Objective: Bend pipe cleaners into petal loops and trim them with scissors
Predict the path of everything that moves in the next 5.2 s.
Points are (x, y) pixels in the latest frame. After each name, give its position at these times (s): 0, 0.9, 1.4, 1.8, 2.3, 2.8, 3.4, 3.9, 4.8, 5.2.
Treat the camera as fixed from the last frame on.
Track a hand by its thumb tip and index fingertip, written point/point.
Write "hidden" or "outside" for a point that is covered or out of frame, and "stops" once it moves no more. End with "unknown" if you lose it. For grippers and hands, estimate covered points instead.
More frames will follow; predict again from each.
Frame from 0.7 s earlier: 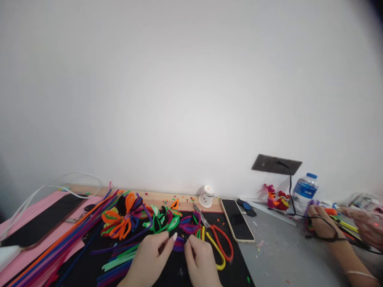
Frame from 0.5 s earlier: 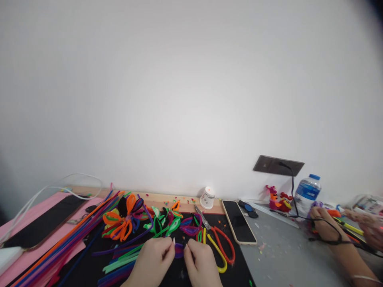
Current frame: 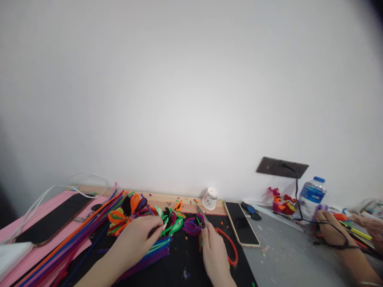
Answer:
blue pipe cleaners: hidden hidden hidden hidden hidden (153, 241) (156, 238) (168, 247) (175, 259) (175, 259)
left hand: (163, 225)/(159, 236) (156, 230)/(159, 234) unknown
right hand: (206, 226)/(201, 226) (208, 230)/(204, 242) (207, 229)/(204, 243) (205, 231)/(203, 245) (204, 231)/(200, 245) (204, 233)/(203, 247) (203, 233)/(200, 247) (184, 254)/(183, 253) (186, 242)/(188, 251) (188, 239)/(190, 251)

